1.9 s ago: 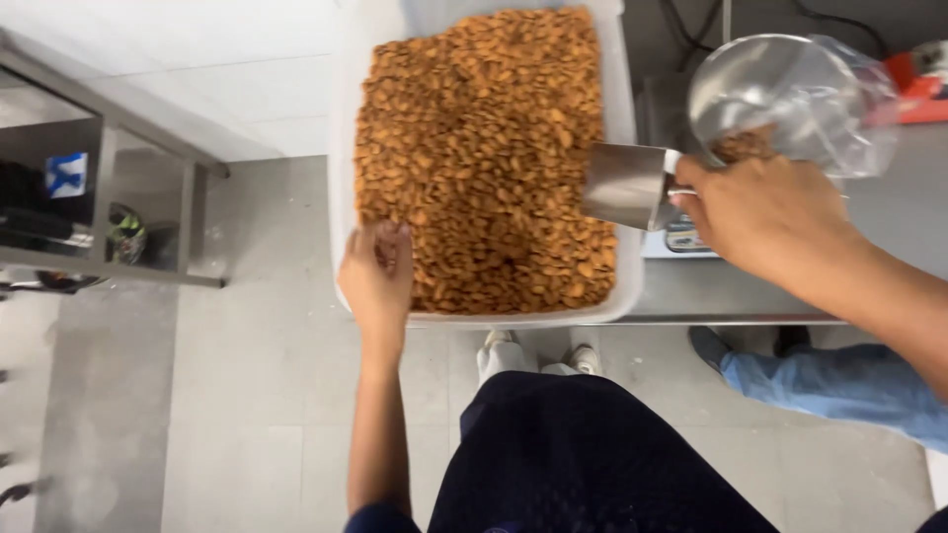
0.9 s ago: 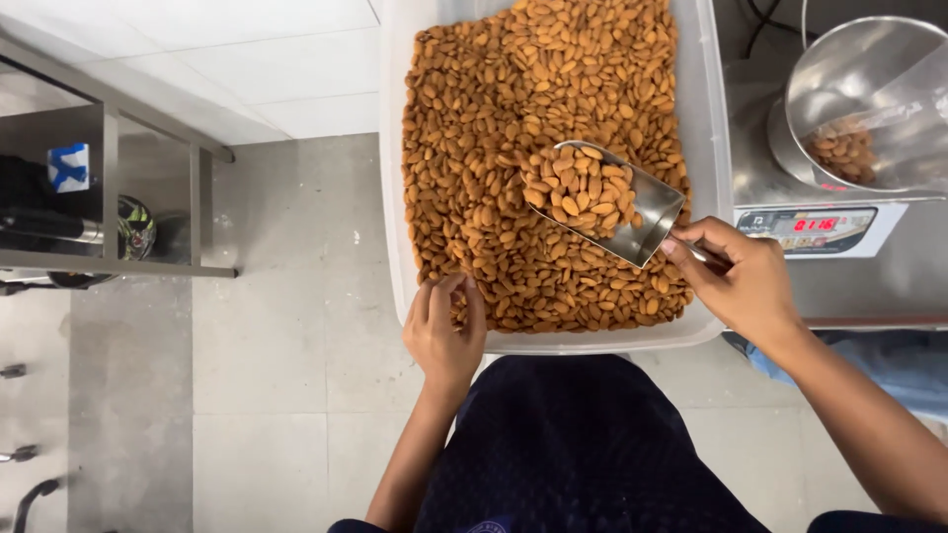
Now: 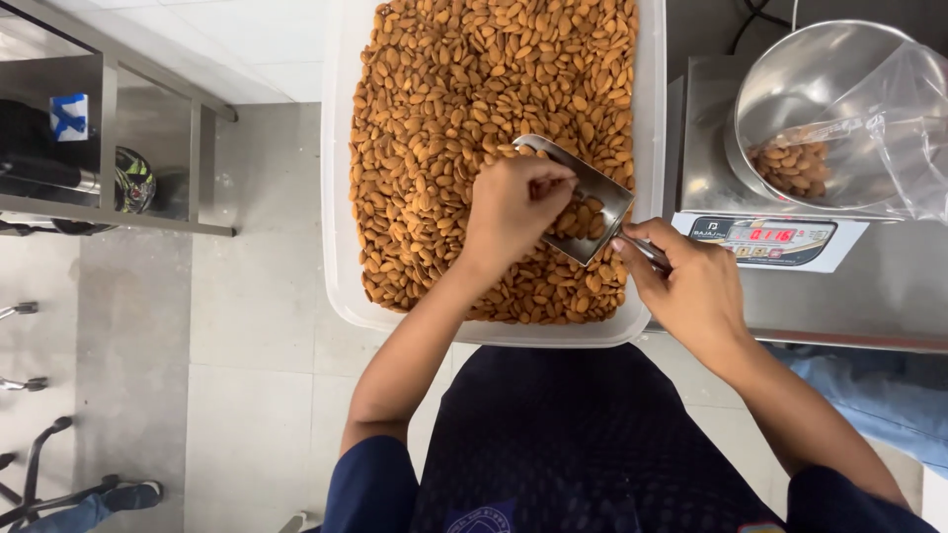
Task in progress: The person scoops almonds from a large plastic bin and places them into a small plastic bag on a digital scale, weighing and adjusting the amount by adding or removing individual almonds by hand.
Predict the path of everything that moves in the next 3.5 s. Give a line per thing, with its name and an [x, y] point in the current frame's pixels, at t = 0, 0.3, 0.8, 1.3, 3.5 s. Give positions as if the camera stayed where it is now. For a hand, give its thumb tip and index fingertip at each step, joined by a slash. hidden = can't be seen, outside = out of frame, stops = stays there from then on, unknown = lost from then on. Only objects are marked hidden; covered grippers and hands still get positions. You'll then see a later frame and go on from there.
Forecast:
metal scoop: [585, 204] [588, 204] [592, 202] [587, 185] [578, 121]
left hand: [565, 186]/[569, 172] [555, 176]/[567, 163] [566, 176]/[565, 147] [584, 223]/[564, 229] [626, 297]/[604, 255]
right hand: [619, 246]/[633, 235] [622, 245]/[633, 232] [626, 244]/[638, 236] [626, 246]/[642, 238] [650, 179]/[660, 168]

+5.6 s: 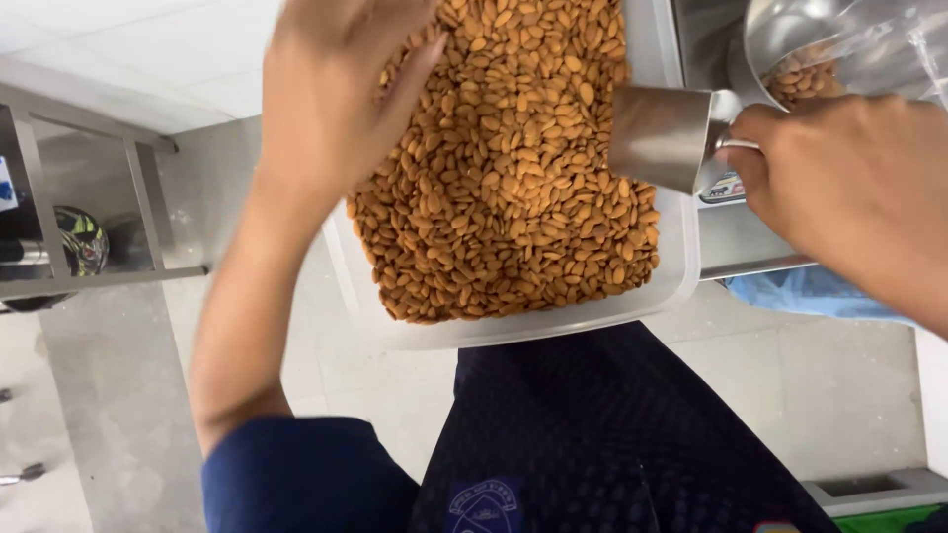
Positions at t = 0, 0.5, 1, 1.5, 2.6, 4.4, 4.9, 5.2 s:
metal scoop: [667, 138] [595, 151] [586, 144] [605, 140] outside hidden hidden hidden
small clear plastic bag: [859, 52] [859, 52] [859, 52] [859, 52] [895, 70] [858, 44] [893, 64] [898, 57]
right hand: [730, 152]/[762, 144] [619, 180]/[638, 176] [637, 189]/[649, 181] [668, 193]/[671, 187] outside unknown

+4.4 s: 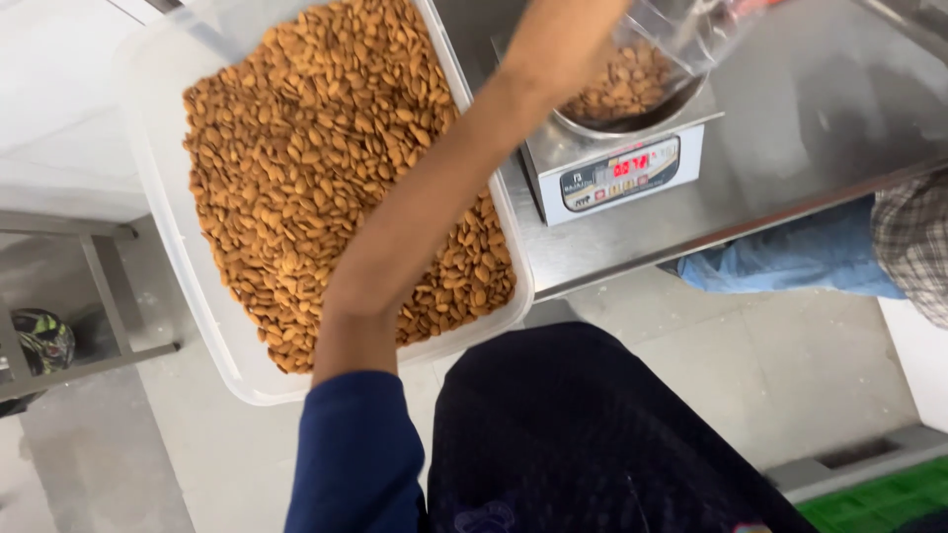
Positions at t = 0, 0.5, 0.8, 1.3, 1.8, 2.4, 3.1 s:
metal scoop: hidden hidden hidden [501, 186] [509, 197] [464, 208] [436, 186]
small clear plastic bag: [659, 56] [685, 68] [671, 67] [643, 58] stops
left hand: [606, 32]/[619, 3] [618, 48]/[642, 18] [593, 84]/[646, 13] [282, 242]/[258, 213] [264, 284]/[243, 266] [265, 285]/[250, 275] [259, 285]/[253, 276]

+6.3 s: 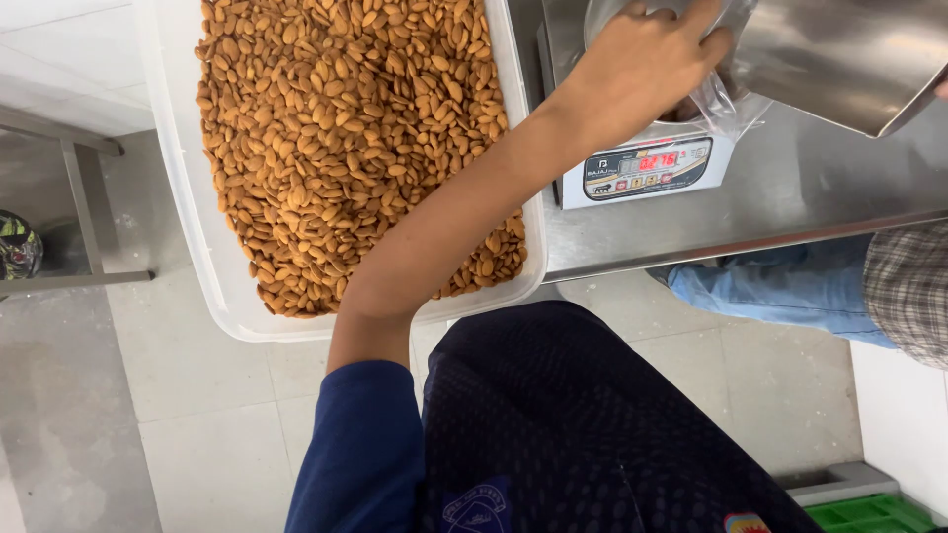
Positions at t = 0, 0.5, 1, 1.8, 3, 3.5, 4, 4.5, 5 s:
metal scoop: hidden hidden [643, 108] [531, 146] [801, 242] [723, 205] [642, 121] [559, 165] [436, 189]
small clear plastic bag: [714, 92] [740, 65] [695, 94] stops
left hand: [678, 64]/[698, 40] [632, 73]/[695, 17] [324, 207]/[315, 185] [420, 220]/[426, 215] unknown

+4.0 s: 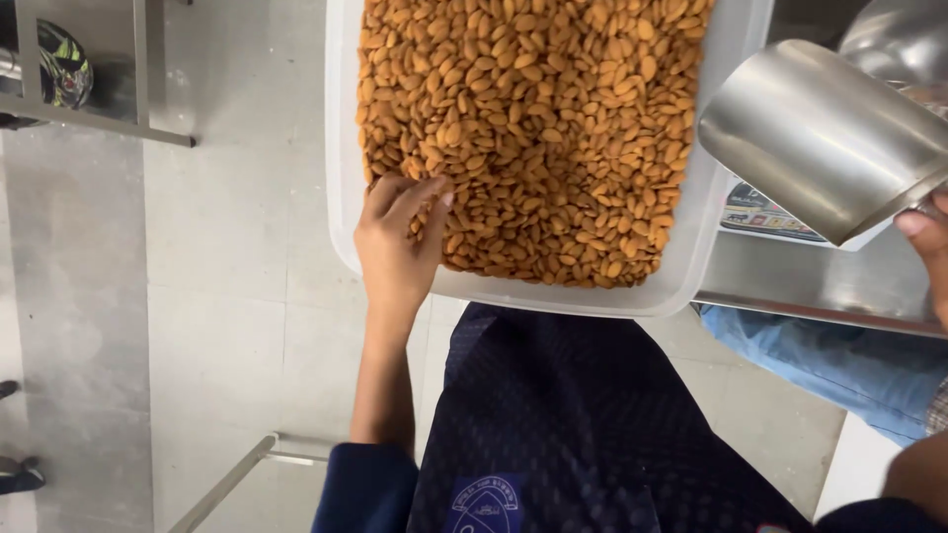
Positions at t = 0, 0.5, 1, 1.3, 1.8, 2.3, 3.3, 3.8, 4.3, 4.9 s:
metal scoop: [822, 141] [739, 161] [623, 147] [665, 119] [809, 166] [831, 202] [739, 216] [745, 211] [739, 204] [655, 159]
left hand: [446, 197]/[442, 179] [438, 184]/[430, 170] [433, 184]/[427, 175] [467, 193]/[457, 177] [578, 200]/[592, 190] [625, 177]/[626, 172] [772, 94]/[775, 83] outside unknown
right hand: [908, 220]/[915, 217] [808, 186]/[828, 176] [674, 184]/[702, 168] [730, 161]/[748, 147] [864, 279]/[881, 270] [871, 300]/[884, 301] [803, 293]/[825, 280] [799, 292]/[819, 279] [793, 285]/[817, 272] [712, 213]/[738, 202]

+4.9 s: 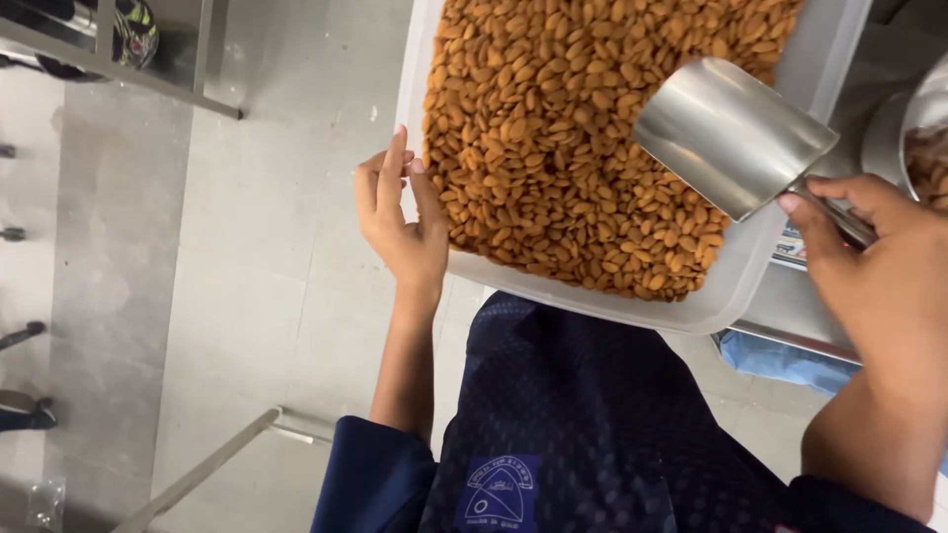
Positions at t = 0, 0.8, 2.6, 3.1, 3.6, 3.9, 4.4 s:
metal scoop: [733, 138] [640, 110] [626, 111] [648, 121] [627, 112] [627, 111] [662, 120]
right hand: [789, 200]/[819, 192] [666, 146]/[689, 139] [650, 145]/[664, 141] [654, 141]/[669, 145] [646, 146]/[659, 143] [655, 155]/[678, 149] [714, 190]/[729, 180]

